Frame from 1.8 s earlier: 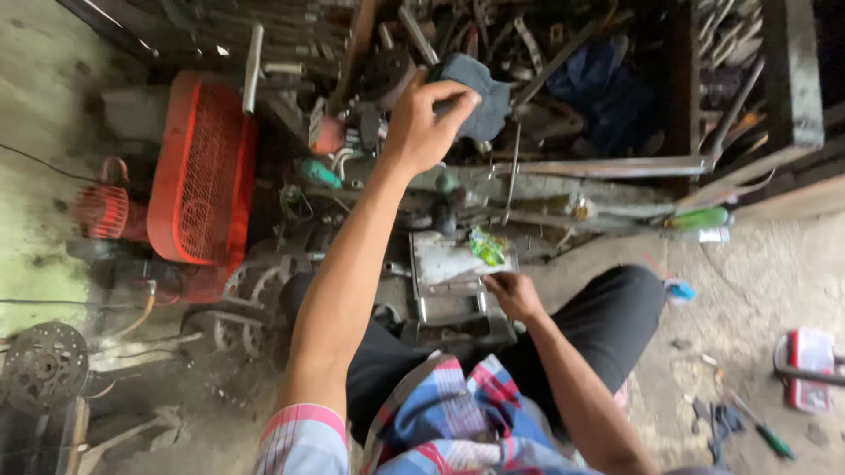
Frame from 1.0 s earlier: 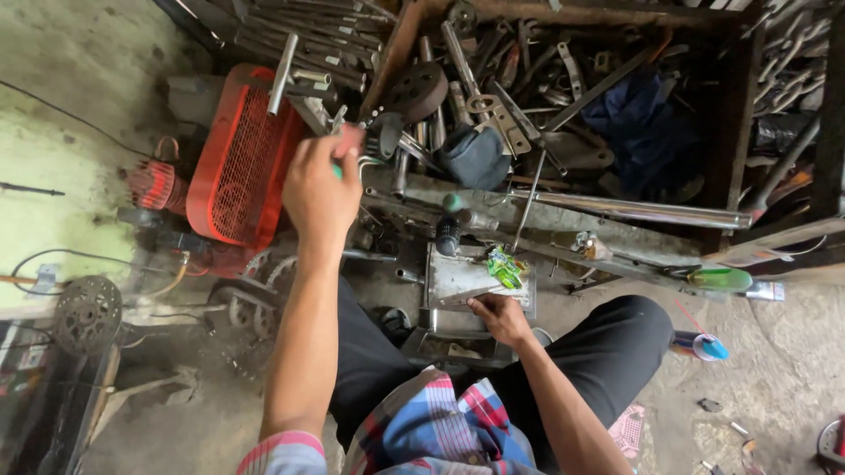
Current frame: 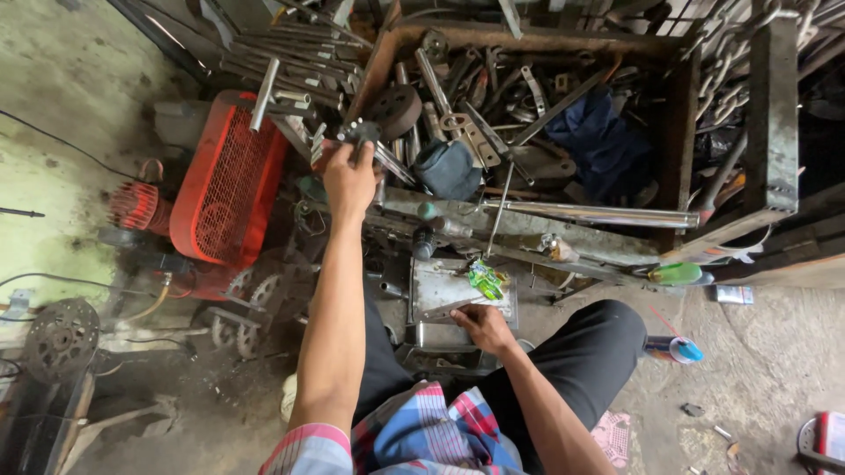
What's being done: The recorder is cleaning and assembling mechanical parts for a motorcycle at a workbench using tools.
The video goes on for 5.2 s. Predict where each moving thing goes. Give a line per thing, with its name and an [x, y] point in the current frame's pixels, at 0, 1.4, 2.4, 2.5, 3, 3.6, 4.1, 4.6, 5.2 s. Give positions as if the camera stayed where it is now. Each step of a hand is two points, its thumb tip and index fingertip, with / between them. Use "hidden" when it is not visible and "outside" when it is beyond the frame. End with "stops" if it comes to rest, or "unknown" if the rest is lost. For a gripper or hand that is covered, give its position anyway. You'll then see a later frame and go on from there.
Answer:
hex key set in grey holder: [370, 142] [327, 280] [360, 278] [360, 278] [358, 274] [358, 274] [326, 295] [342, 307] [349, 295]
steel hex key: [446, 307] [443, 368] [346, 346] [340, 343] [326, 337] [311, 321] [318, 310] hidden hidden
left hand: [374, 146]/[374, 155] [310, 297]/[295, 287] [329, 305]/[322, 294] [327, 303]/[322, 294] [337, 298]/[324, 291] [341, 297]/[322, 294] [334, 304]/[322, 293] [323, 330]/[310, 319] [326, 335]/[317, 318]
right hand: [454, 313]/[457, 317] [464, 369]/[455, 361] [367, 346]/[380, 335] [363, 347]/[373, 339] [348, 333]/[351, 331] [330, 317]/[328, 314] [294, 300]/[293, 287] [314, 338]/[277, 309] [333, 313]/[328, 278]

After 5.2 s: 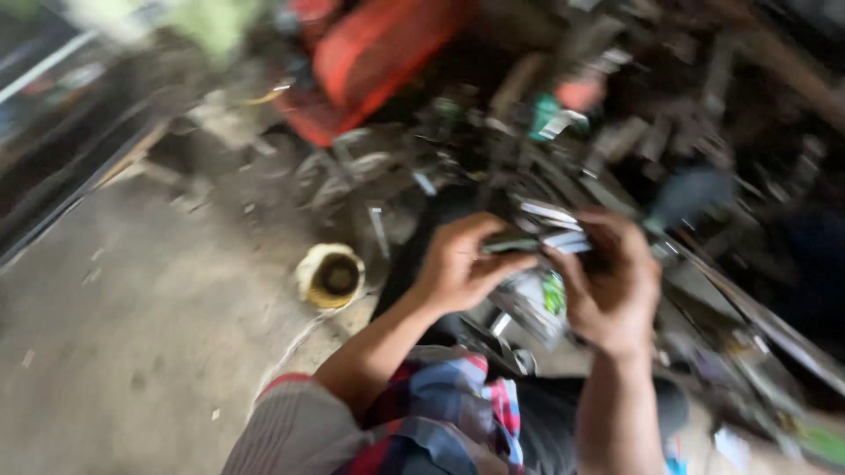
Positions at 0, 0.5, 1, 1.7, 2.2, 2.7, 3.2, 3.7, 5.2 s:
hex key set in grey holder: [539, 232] [635, 254] [655, 277] outside [691, 76] [628, 116] [632, 131] stops
left hand: [533, 264]/[530, 241] [605, 272]/[606, 260] [605, 289]/[608, 283] [527, 331]/[529, 330] [470, 365]/[484, 363] [474, 361]/[483, 364] [470, 376]/[484, 378] [470, 366]/[472, 365] [528, 311]/[526, 306]
right hand: [554, 248]/[583, 214] [659, 274]/[706, 248] [701, 308]/[737, 295] outside [742, 53]/[751, 41] [649, 108]/[655, 84] [626, 112]/[644, 87] [836, 197]/[827, 199] [785, 221]/[784, 221]

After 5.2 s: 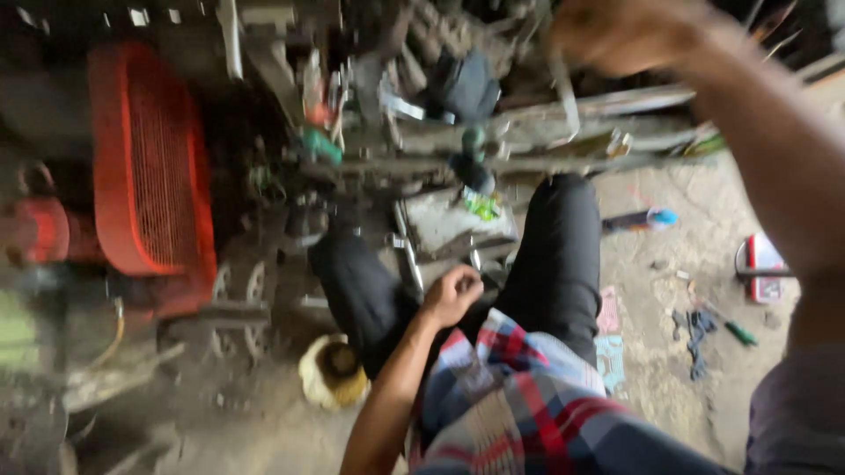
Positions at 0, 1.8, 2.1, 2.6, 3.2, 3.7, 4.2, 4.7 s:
dark blue-grey cloth: [463, 87] [385, 259] [396, 331] [409, 290] [452, 318] [421, 293] [442, 290] [445, 275]
steel hex key: [565, 95] [343, 329] [364, 290] [353, 273] [353, 280] [422, 273] [444, 290] [431, 303]
left hand: [481, 288]/[477, 282] [372, 350]/[372, 338] [396, 328]/[409, 320] [382, 300]/[385, 283] [382, 305]/[371, 286] [426, 307]/[433, 313] [442, 314]/[449, 326] [418, 321]/[417, 321]
right hand: [562, 70]/[563, 67] [433, 218]/[407, 193] [417, 316]/[388, 304] [448, 286]/[455, 278] [449, 277]/[459, 273] [464, 289]/[452, 285] [451, 285]/[455, 282] [465, 264]/[472, 263]

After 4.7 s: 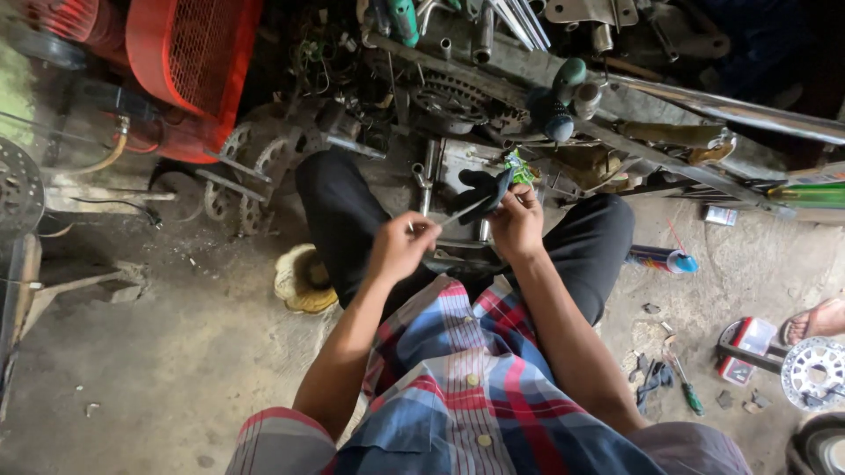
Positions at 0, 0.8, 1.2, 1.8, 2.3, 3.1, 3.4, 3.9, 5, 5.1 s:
dark blue-grey cloth: [482, 193] [482, 206] [444, 226] [459, 227] [469, 229] [472, 210] [488, 197] [454, 221] [440, 231] [444, 233]
steel hex key: [456, 218] [432, 203] [444, 190] hidden hidden [466, 230] [467, 223] [431, 212] hidden hidden
left hand: [437, 228]/[435, 230] [418, 196]/[419, 198] [447, 171]/[447, 163] [471, 181]/[476, 169] [466, 187]/[459, 166] [464, 240]/[464, 249] [441, 245]/[441, 265] [373, 191]/[385, 190] [410, 182]/[422, 207] [421, 187]/[428, 211]
right hand: [503, 192]/[512, 193] [498, 226]/[499, 219] [467, 225]/[472, 201] [470, 223]/[462, 226] [471, 226]/[463, 224] [482, 207]/[469, 204] [514, 186]/[502, 188] [471, 219]/[463, 220] [447, 242]/[438, 236] [449, 242]/[443, 237]

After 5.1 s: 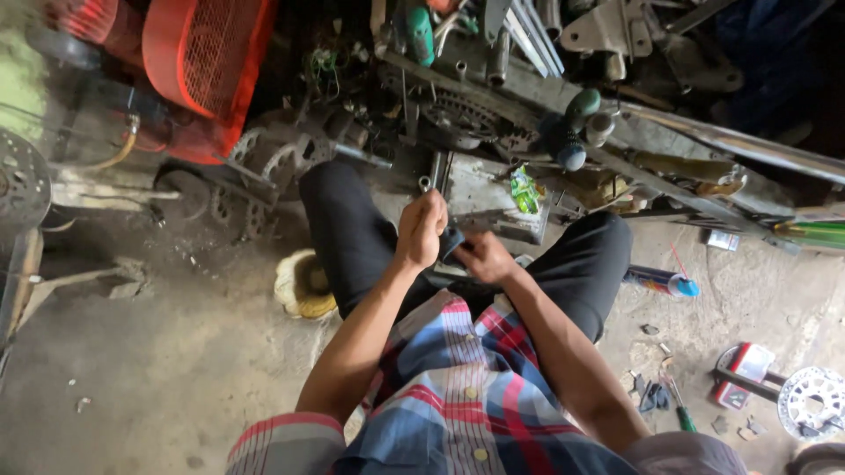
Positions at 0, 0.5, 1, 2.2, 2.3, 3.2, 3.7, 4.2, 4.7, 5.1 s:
dark blue-grey cloth: [450, 243] [477, 226] [463, 234] [490, 222] [491, 220] [498, 223] [485, 218] [491, 227] [498, 197] [491, 192]
steel hex key: hidden [458, 210] hidden [448, 209] [459, 213] [448, 209] [463, 215] [468, 212] [474, 225] [441, 211]
left hand: [431, 197]/[436, 221] [427, 211]/[433, 228] [435, 220]/[437, 235] [408, 194]/[407, 196] [437, 206]/[427, 202] [436, 214]/[429, 222] [442, 226]/[425, 245] [444, 229]/[435, 248] [465, 244]/[456, 272] [406, 250]/[409, 248]
right hand: [454, 251]/[448, 247] [494, 203]/[472, 208] [474, 216]/[466, 228] [498, 205]/[487, 213] [499, 206]/[486, 214] [505, 203]/[500, 203] [499, 211]/[492, 211] [500, 215]/[490, 215] [500, 200]/[495, 191] [499, 197]/[494, 194]

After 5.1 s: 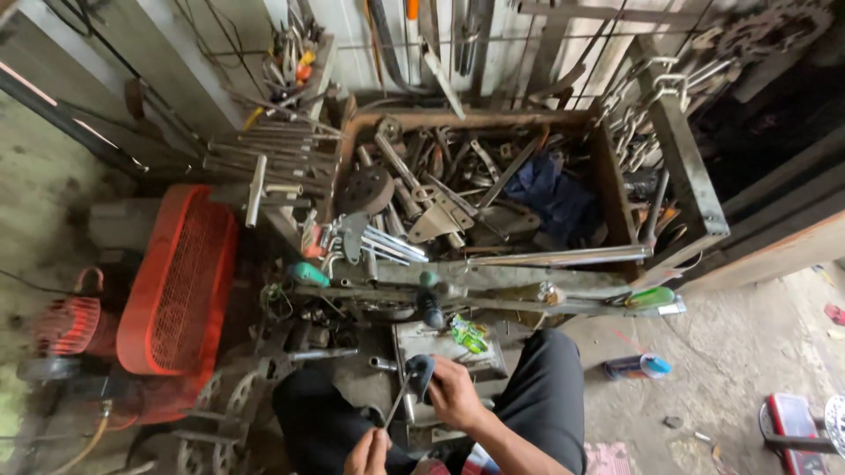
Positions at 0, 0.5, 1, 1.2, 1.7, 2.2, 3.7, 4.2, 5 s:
dark blue-grey cloth: [419, 375] [411, 386] [419, 369] [421, 382] [426, 389] [421, 393] [412, 387] [425, 367] [427, 381]
steel hex key: [396, 402] [399, 391] [396, 393] [392, 394] [401, 394] [409, 392] [415, 414] [410, 410] [407, 420]
left hand: [384, 452]/[387, 448] [398, 430]/[394, 415] [381, 434]/[384, 436] [376, 413]/[374, 415] [379, 413]/[376, 407] [400, 422]/[404, 422] [416, 429]/[423, 437] [413, 432]/[417, 429] [395, 438]/[401, 460]
right hand: [427, 377]/[421, 376] [405, 373]/[398, 372] [413, 357]/[402, 366] [415, 363]/[409, 372] [417, 363]/[407, 370] [424, 363]/[415, 372] [419, 377]/[412, 382] [424, 370]/[419, 360] [429, 376]/[421, 381]

